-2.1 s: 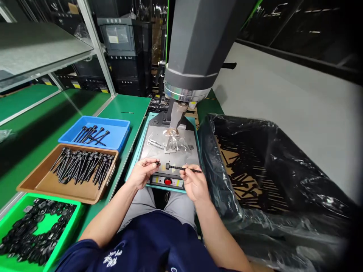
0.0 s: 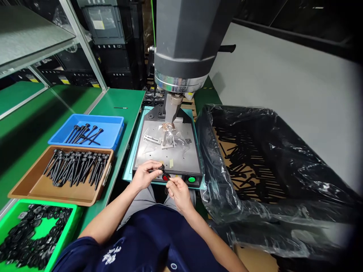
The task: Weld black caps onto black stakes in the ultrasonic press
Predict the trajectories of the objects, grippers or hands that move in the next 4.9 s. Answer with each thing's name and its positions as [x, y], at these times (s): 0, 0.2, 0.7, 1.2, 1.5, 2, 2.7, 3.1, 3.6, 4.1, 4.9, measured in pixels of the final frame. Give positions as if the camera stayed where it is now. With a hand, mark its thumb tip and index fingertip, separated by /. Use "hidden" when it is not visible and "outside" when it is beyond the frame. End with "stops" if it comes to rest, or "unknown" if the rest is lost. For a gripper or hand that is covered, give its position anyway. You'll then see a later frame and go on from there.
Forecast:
black plastic stake: [167, 175] [166, 175] [169, 168] [171, 155] [172, 153] [170, 140] [169, 130] [168, 132] stops
small black cap: [162, 168] [164, 165] [167, 156] [171, 144] [172, 144] [169, 135] [168, 126] stops
clear plastic film: [171, 136] [171, 136] [171, 136] [171, 136] [171, 136] [160, 136] [144, 134] [143, 135] [146, 134] [148, 133] [160, 132]
left hand: [162, 172]/[163, 166] [164, 170]/[165, 164] [167, 160]/[164, 154] [157, 143]/[164, 145] [157, 143]/[159, 143] [157, 140]/[155, 136] [156, 132]/[151, 125] [155, 132]/[150, 126] [157, 132]/[152, 125] [159, 133]/[152, 124] [160, 135]/[152, 127]
right hand: [168, 182]/[169, 181] [167, 179]/[164, 176] [169, 158]/[166, 155] [170, 145]/[171, 138] [174, 142]/[174, 138] [168, 138]/[169, 132] [167, 126]/[168, 122] [168, 125]/[167, 124] [172, 129]/[173, 123] [187, 127]/[183, 126] [186, 130]/[182, 130]

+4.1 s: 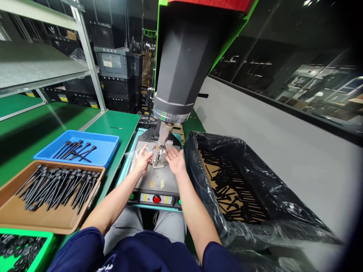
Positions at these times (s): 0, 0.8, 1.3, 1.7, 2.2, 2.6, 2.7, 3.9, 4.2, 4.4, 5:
clear plastic film: [143, 153] [153, 152] [154, 153] [154, 156] [154, 156] [158, 155] [159, 155] [151, 154] stops
left hand: [153, 152]/[147, 145] [154, 155]/[147, 147] [153, 161]/[153, 160] [144, 179]/[143, 178] [149, 165]/[148, 167] [148, 159]/[149, 162] [148, 160]/[147, 161] [130, 167]/[122, 158] [126, 166]/[118, 156] [126, 168]/[117, 158] [130, 172]/[124, 164]
right hand: [178, 149]/[174, 148] [176, 152]/[173, 151] [179, 154]/[174, 155] [181, 170]/[177, 171] [179, 152]/[170, 155] [173, 149]/[171, 148] [177, 147]/[176, 147] [170, 142]/[173, 144] [172, 140]/[174, 144] [171, 142]/[173, 146] [172, 142]/[173, 147]

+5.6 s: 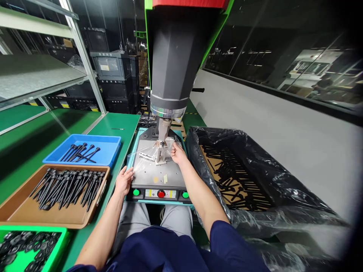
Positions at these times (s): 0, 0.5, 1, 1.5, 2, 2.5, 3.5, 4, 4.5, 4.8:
black plastic stake: [162, 150] [162, 150] [162, 150] [162, 150] [162, 150] [162, 150] [162, 150] [164, 148] [166, 153] [166, 174]
small black cap: [162, 144] [162, 144] [162, 144] [162, 144] [162, 144] [162, 144] [162, 144] [163, 144] [166, 148] [168, 167]
left hand: [133, 172]/[127, 166] [128, 173]/[123, 169] [128, 183]/[123, 179] [136, 190]/[130, 182] [136, 191]/[130, 182] [133, 186]/[128, 181] [148, 163]/[142, 155] [155, 161]/[148, 147] [154, 163]/[149, 150] [152, 172]/[148, 161]
right hand: [172, 141]/[174, 145] [175, 141]/[174, 146] [189, 168]/[190, 169] [186, 193]/[193, 183] [186, 194]/[193, 183] [185, 195]/[194, 183] [163, 169]/[161, 166] [162, 146]/[164, 141] [165, 150]/[165, 146] [166, 169]/[167, 164]

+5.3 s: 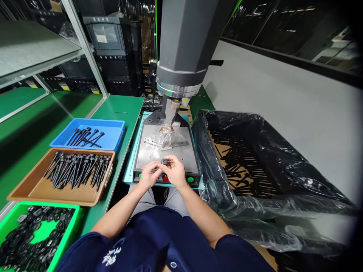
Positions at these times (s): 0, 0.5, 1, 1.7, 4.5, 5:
black plastic stake: [165, 165] [152, 170] [77, 181] hidden hidden hidden
small black cap: [164, 161] [151, 164] [79, 173] hidden hidden hidden
black plastic stake: hidden hidden hidden hidden [225, 144] [211, 148]
left hand: [162, 168]/[164, 168] [153, 178]/[154, 175] [80, 176]/[81, 173] [92, 174]/[91, 175] [64, 220]/[60, 227] unknown
right hand: [159, 165]/[163, 159] [150, 172]/[151, 162] [152, 174]/[152, 167] [163, 173]/[164, 170] [221, 142]/[224, 139] [210, 147]/[208, 147]

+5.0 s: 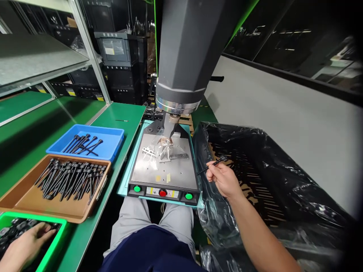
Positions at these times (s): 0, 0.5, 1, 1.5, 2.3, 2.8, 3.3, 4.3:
black plastic stake: [211, 165] [177, 189] [162, 185] [160, 184] [161, 186] [161, 186] [160, 186] [173, 185]
small black cap: hidden [79, 186] [155, 170] [156, 173] [156, 174] [158, 176] [156, 176] [174, 172]
right hand: [210, 165]/[208, 164] [175, 188]/[174, 190] [160, 186]/[160, 190] [158, 188]/[159, 190] [160, 188]/[159, 192] [160, 189]/[160, 194] [159, 189]/[159, 193] [174, 171]/[172, 169]

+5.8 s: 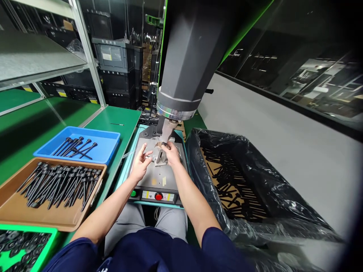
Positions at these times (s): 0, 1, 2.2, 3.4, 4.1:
left hand: [152, 157]/[145, 143] [150, 159]/[145, 146] [147, 161]/[138, 149] [140, 162]/[133, 149] [140, 164]/[135, 152]
right hand: [162, 144]/[163, 141] [171, 147]/[169, 144] [175, 147]/[170, 148] stops

